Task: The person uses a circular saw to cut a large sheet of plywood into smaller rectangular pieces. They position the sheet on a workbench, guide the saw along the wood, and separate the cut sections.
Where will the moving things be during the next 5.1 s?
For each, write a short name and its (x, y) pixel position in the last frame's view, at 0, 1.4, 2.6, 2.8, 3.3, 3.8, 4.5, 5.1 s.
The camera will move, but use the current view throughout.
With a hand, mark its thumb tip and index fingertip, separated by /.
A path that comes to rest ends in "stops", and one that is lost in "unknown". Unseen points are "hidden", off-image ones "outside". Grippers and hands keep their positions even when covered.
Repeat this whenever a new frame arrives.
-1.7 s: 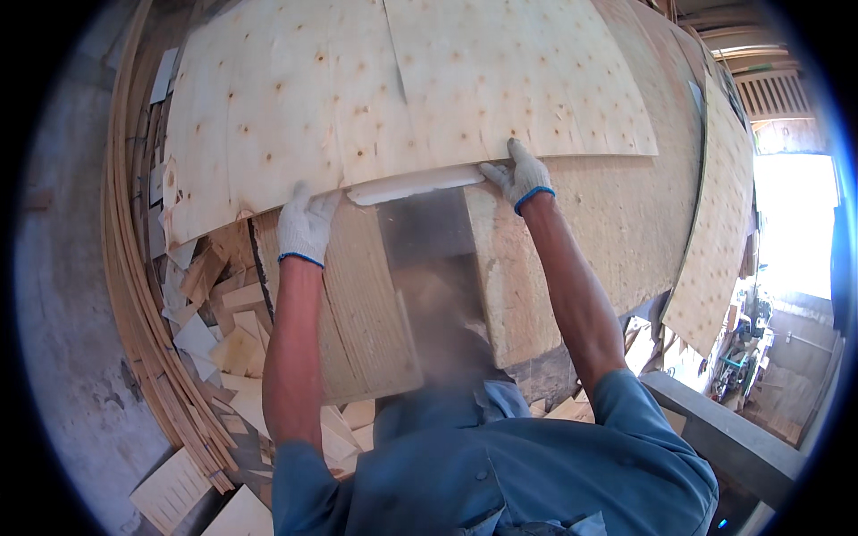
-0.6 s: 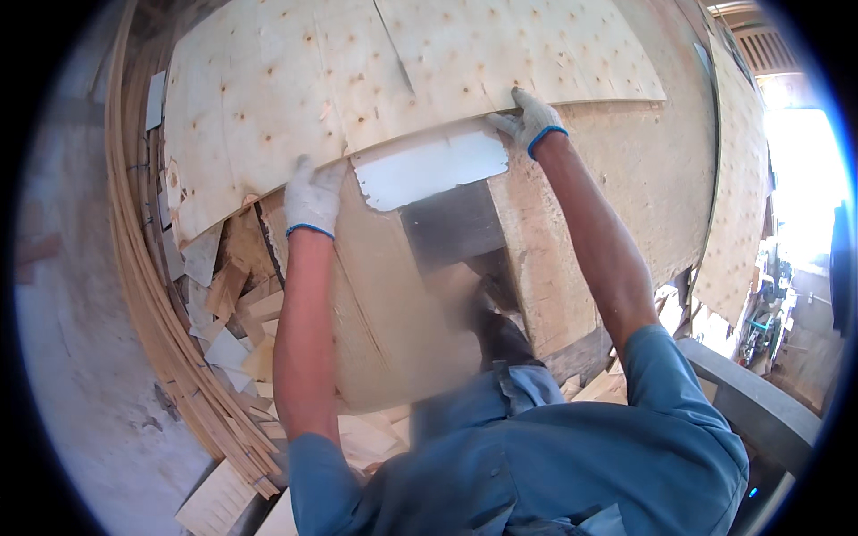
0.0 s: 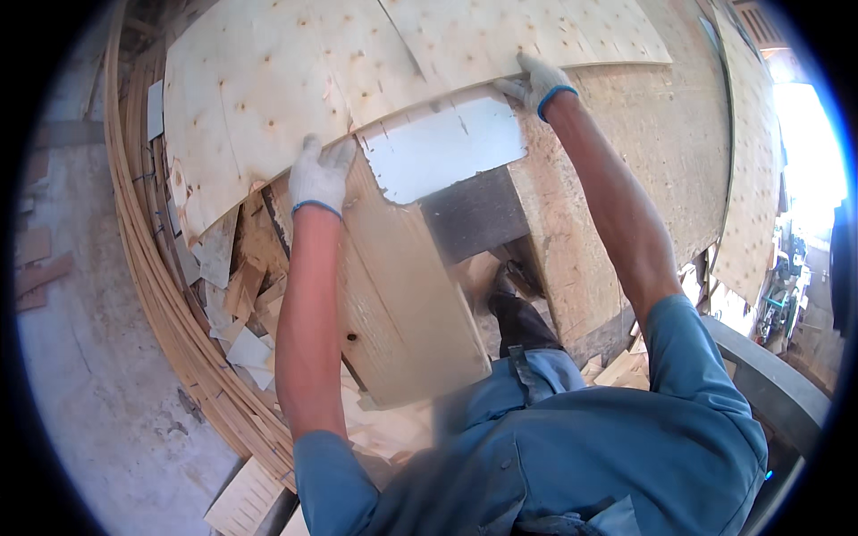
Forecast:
knotty plywood sheet: (375, 60) (300, 48) (271, 75) (244, 85) (255, 88) (258, 105) (335, 330) (389, 378)
square cut plywood piece: hidden (520, 9) (644, 13) stops
left hand: (314, 138)/(314, 137) (325, 119)/(341, 135) (309, 136)/(316, 155) (312, 140)/(326, 150) (222, 216)/(239, 207) (220, 227)/(229, 215) (385, 443)/(383, 436) (440, 472)/(432, 461)
right hand: (521, 52)/(513, 59) (523, 57)/(522, 56) (532, 172)/(525, 163) (348, 164)/(336, 149) (362, 147)/(350, 135) (371, 184)/(372, 177) (506, 320)/(507, 296) (537, 341)/(546, 330)

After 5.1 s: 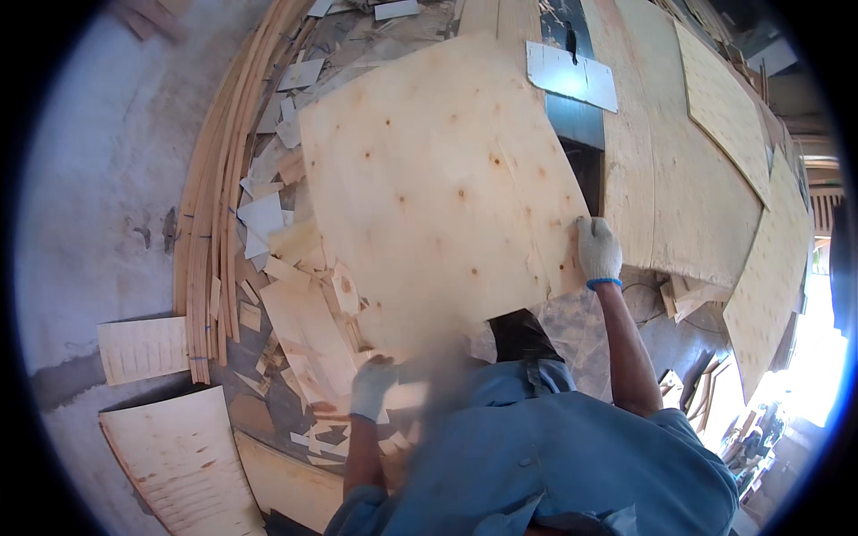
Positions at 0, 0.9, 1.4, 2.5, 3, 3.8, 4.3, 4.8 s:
knotty plywood sheet: (436, 201) (445, 207) (445, 205) (440, 240) (468, 249) (540, 204) (540, 187) (537, 180)
left hand: (391, 373)/(390, 357) (357, 313)/(366, 306) (338, 301)/(347, 298) (327, 322)/(337, 317) (326, 322)/(339, 320) (384, 262)/(389, 261) (380, 250)/(382, 247) (380, 237)/(381, 238)
right hand: (583, 221)/(588, 228) (539, 307)/(544, 300) (615, 205)/(621, 209) (575, 296)/(582, 295) (590, 336)/(583, 341) (625, 309)/(620, 317) (629, 293)/(624, 303) (628, 286)/(623, 297)

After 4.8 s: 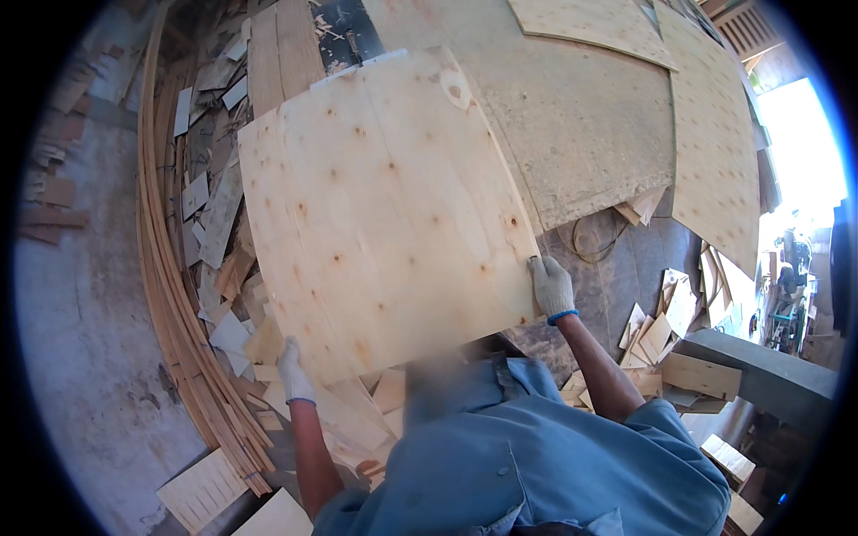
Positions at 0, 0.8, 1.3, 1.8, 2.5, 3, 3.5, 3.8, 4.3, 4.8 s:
left hand: (289, 338)/(295, 334) (287, 333)/(288, 327) (296, 348)/(303, 342) (290, 338)/(295, 333) (260, 326)/(267, 320) (263, 334)/(268, 327) (258, 325)/(267, 319) (240, 324)/(251, 314) (290, 339)/(296, 333) (296, 355)/(299, 346)
right hand: (535, 261)/(538, 271) (535, 255)/(536, 264) (545, 268)/(545, 275) (543, 258)/(543, 267) (543, 250)/(543, 261) (558, 233)/(556, 243) (564, 225)/(562, 239) (572, 212)/(568, 226) (539, 269)/(541, 271) (537, 277)/(538, 277)

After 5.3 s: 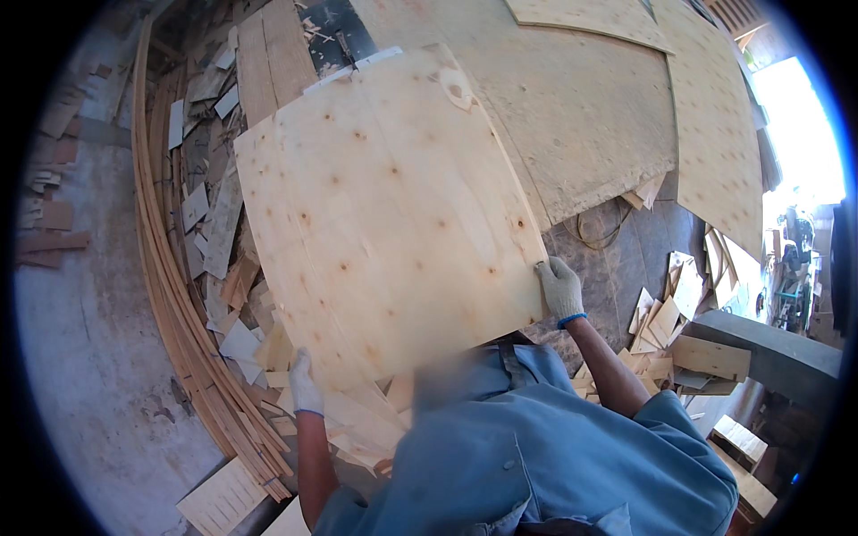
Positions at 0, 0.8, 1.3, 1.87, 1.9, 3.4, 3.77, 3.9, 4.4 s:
knotty plywood sheet: (386, 214) (387, 200) (381, 194) (382, 198) (381, 197) (381, 181) (378, 172) (378, 166) (367, 142)
left hand: (303, 350)/(307, 341) (295, 338)/(301, 330) (289, 334)/(294, 326) (309, 368)/(323, 353) (313, 370)/(326, 353) (336, 318)/(347, 304) (333, 304)/(341, 293) (330, 296)/(337, 285) (322, 272)/(325, 266)
right hand: (542, 267)/(542, 265) (537, 251)/(536, 250) (533, 237)/(537, 246) (540, 259)/(536, 268) (540, 257)/(535, 266) (509, 249)/(500, 251) (503, 236)/(496, 242) (497, 232)/(492, 236) (478, 214)/(481, 213)

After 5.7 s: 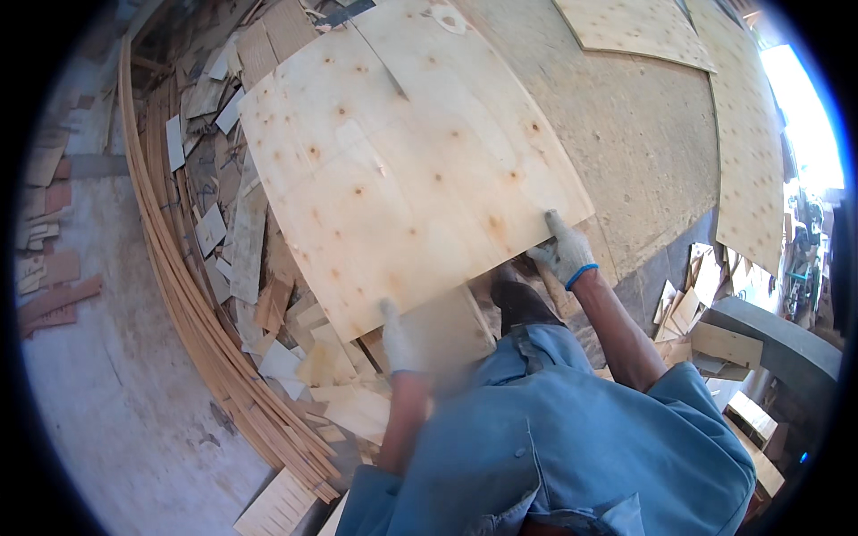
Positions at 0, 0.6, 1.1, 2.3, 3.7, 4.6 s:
knotty plywood sheet: (409, 161) (403, 157) (396, 152) (387, 139) (386, 122) (383, 115)
left hand: (390, 299)/(401, 290) (387, 281)/(403, 268) (382, 283)/(402, 270) (369, 256)/(379, 247) (355, 237)/(355, 237) (343, 222)/(348, 222)
right hand: (537, 233)/(539, 219) (544, 202)/(536, 203) (545, 188)/(536, 193) (532, 163)/(527, 163) (515, 162)/(517, 157) (508, 150)/(510, 143)

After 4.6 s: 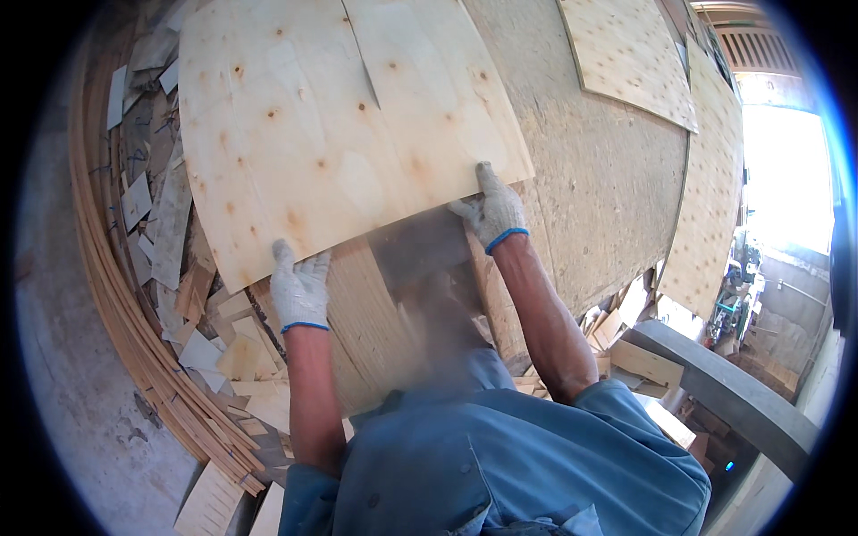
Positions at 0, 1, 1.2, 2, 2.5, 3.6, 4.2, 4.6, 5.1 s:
knotty plywood sheet: (342, 114) (337, 98) (336, 91) (327, 68) (267, 57) (247, 120) (365, 311) (358, 312) (457, 311)
rectangular cut plywood piece: hidden hidden hidden hidden (411, 32) (633, 64) stops
left hand: (279, 240)/(283, 234) (263, 206)/(270, 205) (262, 198)/(267, 197) (248, 166)/(258, 169) (241, 136)/(255, 134) (233, 229)/(237, 217) (345, 427)/(346, 415) (329, 412)/(330, 393) (350, 378)/(363, 353)
right hand: (472, 177)/(474, 167) (461, 157)/(463, 147) (462, 142)/(459, 142) (451, 101)/(445, 108) (444, 55)/(431, 69) (552, 354)/(546, 362) (486, 381)/(481, 380) (441, 388)/(436, 378) (590, 336)/(579, 334)

